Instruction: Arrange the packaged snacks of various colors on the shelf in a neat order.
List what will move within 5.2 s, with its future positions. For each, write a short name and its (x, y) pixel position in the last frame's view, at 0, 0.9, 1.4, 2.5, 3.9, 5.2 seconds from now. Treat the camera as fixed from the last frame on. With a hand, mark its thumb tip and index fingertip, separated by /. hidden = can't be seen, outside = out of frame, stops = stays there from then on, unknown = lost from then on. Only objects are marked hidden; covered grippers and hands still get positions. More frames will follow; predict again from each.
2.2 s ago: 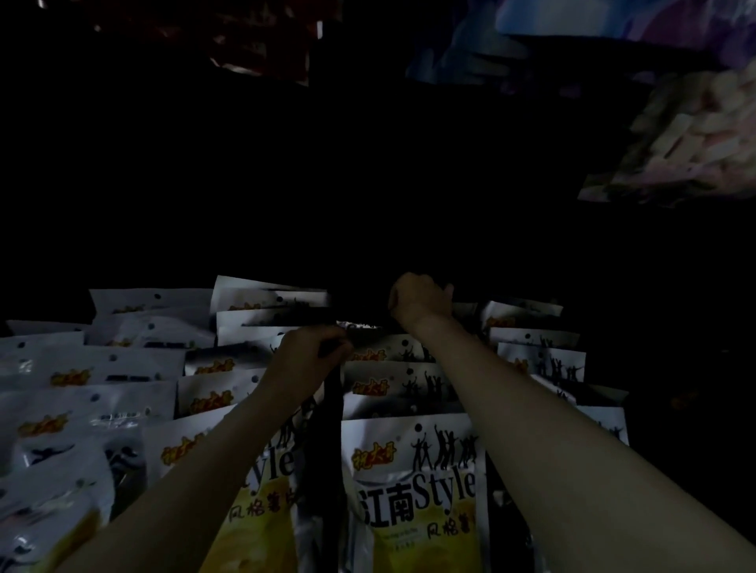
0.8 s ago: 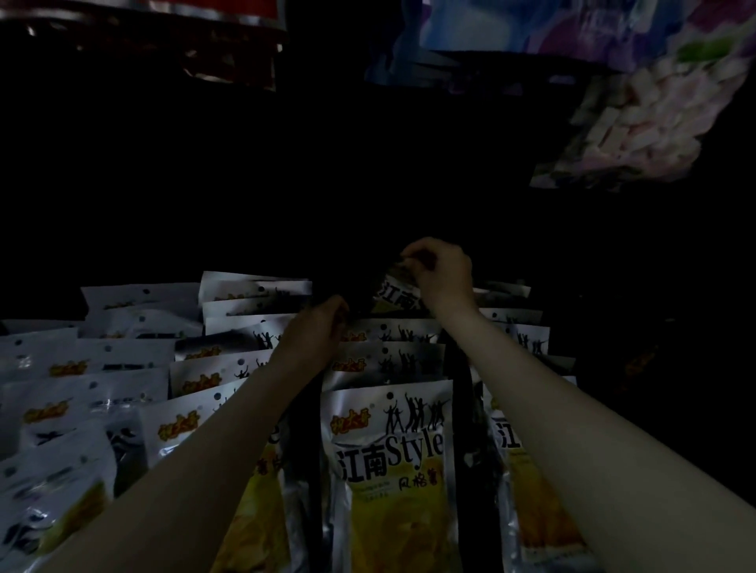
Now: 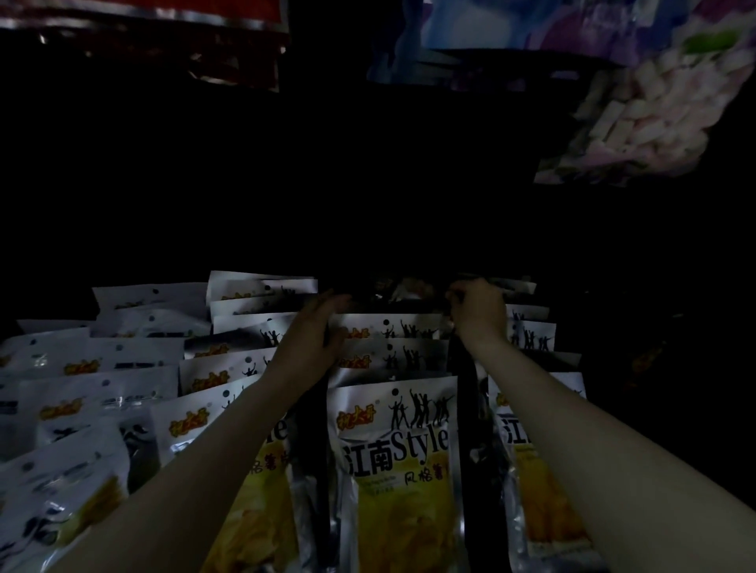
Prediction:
yellow and silver Jiangnan Style snack bag: (449, 307) (495, 360) (445, 436) (229, 540) (249, 495) (249, 503)
left hand: (341, 325)/(349, 289) outside/(388, 473) (356, 557)/(359, 436) (191, 539)/(186, 425) outside/(215, 460) (316, 370)/(299, 330)
right hand: (456, 289)/(449, 291) (518, 273)/(488, 272) (440, 344)/(427, 349) outside/(225, 475) outside/(236, 461) (352, 401)/(373, 336)

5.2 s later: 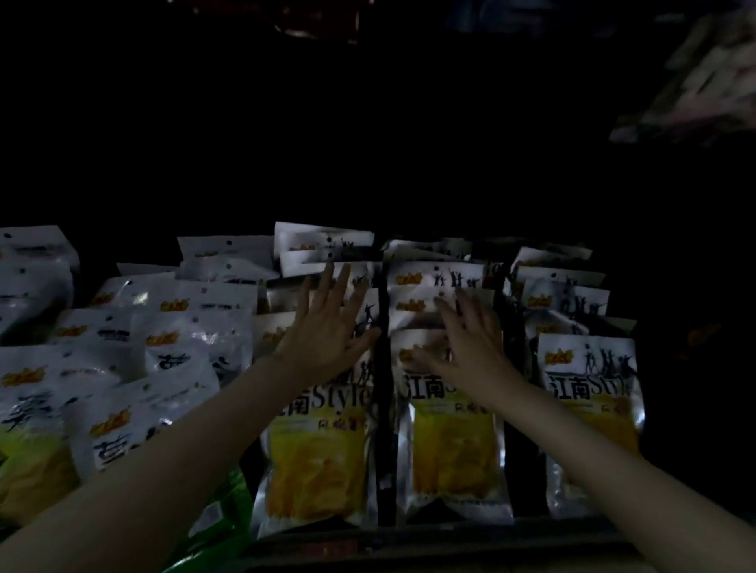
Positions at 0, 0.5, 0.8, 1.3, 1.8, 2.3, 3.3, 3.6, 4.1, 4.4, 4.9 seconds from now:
yellow and silver Jiangnan Style snack bag: hidden (493, 269) (493, 269) (483, 251) (534, 189) (482, 416) (438, 408) (435, 425) (444, 422) (442, 419) (445, 427)
left hand: (379, 319)/(359, 284) (454, 342)/(432, 302) (498, 267)/(478, 252) (480, 210)/(479, 209) (569, 116)/(566, 108) (460, 390)/(457, 346) (444, 488)/(414, 388) (429, 523)/(425, 420) (420, 527)/(433, 411) (424, 532)/(433, 415) (427, 468)/(431, 387)
right hand: (410, 348)/(429, 291) (477, 343)/(499, 285) (532, 281)/(541, 250) (536, 308)/(549, 272) (610, 163)/(598, 154) (535, 358)/(542, 341) (454, 479)/(453, 356) (460, 509)/(467, 384) (470, 507)/(460, 387) (481, 494)/(455, 386) (468, 480)/(462, 379)

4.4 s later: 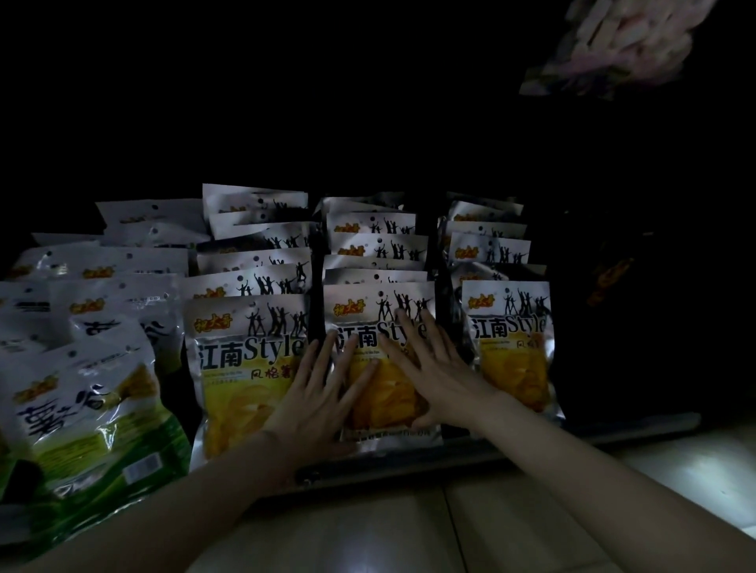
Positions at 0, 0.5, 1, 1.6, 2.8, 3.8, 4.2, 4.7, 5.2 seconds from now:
yellow and silver Jiangnan Style snack bag: hidden hidden hidden (490, 198) (490, 198) (490, 198) (471, 203) stops
left hand: (358, 459)/(365, 358) (355, 403)/(360, 332) (408, 370)/(412, 303) (449, 375)/(442, 309) (486, 236)/(469, 186) (444, 233)/(425, 222) (454, 225)/(434, 220) (461, 224)/(441, 207) (459, 231)/(434, 207)
right hand: (407, 423)/(381, 329) (394, 410)/(387, 322) (436, 336)/(455, 289) (460, 372)/(497, 303) (484, 251)/(507, 199) (470, 232)/(486, 190) (497, 209)/(506, 182) (495, 213)/(517, 189) (491, 202)/(502, 193)

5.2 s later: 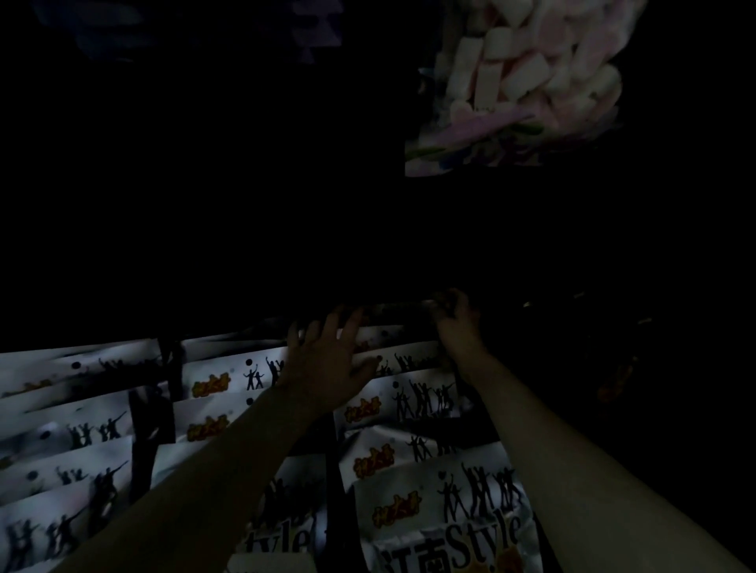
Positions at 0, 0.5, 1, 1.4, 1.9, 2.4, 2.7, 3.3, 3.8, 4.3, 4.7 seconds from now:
yellow and silver Jiangnan Style snack bag: (399, 312) (385, 313) stops
left hand: (378, 361)/(352, 323) (377, 355)/(342, 331) (354, 419)/(350, 329) (331, 500)/(349, 397) outside/(308, 461) outside/(41, 526) outside outside outside outside outside
right hand: (427, 304)/(443, 287) (408, 306)/(421, 292) (426, 403)/(431, 347) (422, 504)/(437, 405) (405, 483)/(444, 387) outside/(168, 501) outside outside outside outside outside

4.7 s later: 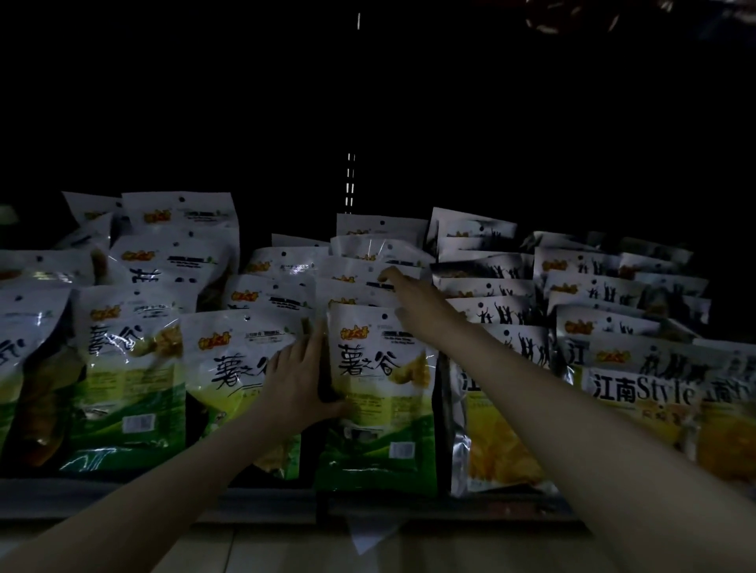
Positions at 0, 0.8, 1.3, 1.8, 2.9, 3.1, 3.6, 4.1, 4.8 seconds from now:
green and white potato snack bag: (380, 399) (385, 415) (382, 412) (379, 416) (381, 425) (381, 421) (368, 417) stops
green and white potato snack bag: (380, 250) (375, 254) (363, 256) (362, 250) (375, 250) (372, 249) (368, 243) (372, 245) (364, 240)
green and white potato snack bag: (360, 272) (369, 274) (369, 274) (369, 274) (369, 274) (369, 274) (371, 268) (374, 262) (365, 260)
left hand: (361, 400)/(315, 308) (372, 367)/(330, 285) (355, 341)/(309, 269) (365, 323)/(329, 265) (348, 369)/(333, 296) (355, 340)/(328, 280) (359, 277)/(347, 228) (345, 266)/(343, 236) (348, 264)/(342, 252)
right hand: (403, 305)/(380, 276) (428, 270)/(414, 258) (381, 253)/(380, 227) (368, 234)/(366, 241) (402, 274)/(403, 244) (401, 263)/(402, 238) (373, 253)/(364, 253) (407, 251)/(408, 260) (379, 251)/(376, 223)

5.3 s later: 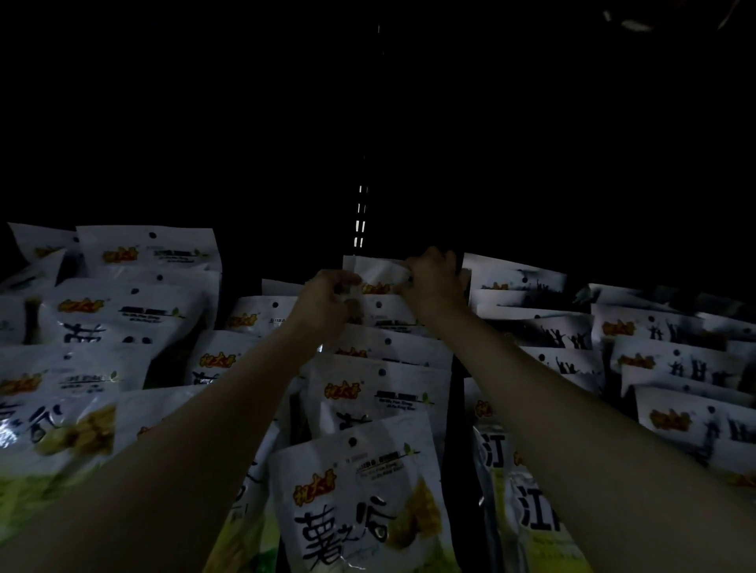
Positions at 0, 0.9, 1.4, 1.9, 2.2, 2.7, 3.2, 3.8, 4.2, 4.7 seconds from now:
green and white potato snack bag: (364, 529) (364, 529) (364, 529) (364, 529) (379, 530) (387, 504) (409, 497) (392, 488) (389, 478) (383, 479)
green and white potato snack bag: (382, 279) (405, 288) stops
green and white potato snack bag: (387, 312) (387, 316) (401, 306) (409, 315) stops
left hand: (354, 303)/(351, 277) (343, 317)/(334, 294) (331, 363)/(331, 341) (325, 429)/(318, 408) (316, 437)/(316, 410) (350, 480)/(311, 386) (359, 473)/(336, 386) (361, 519)/(356, 395) (348, 522)/(341, 495) (322, 507)/(312, 498)
right hand: (400, 279)/(399, 257) (433, 298)/(422, 275) (447, 324)/(428, 310) (396, 395)/(391, 366) (378, 414)/(385, 398) (417, 390)/(408, 383) (394, 469)/(388, 386) outside/(362, 457) outside/(361, 461) outside/(363, 466)

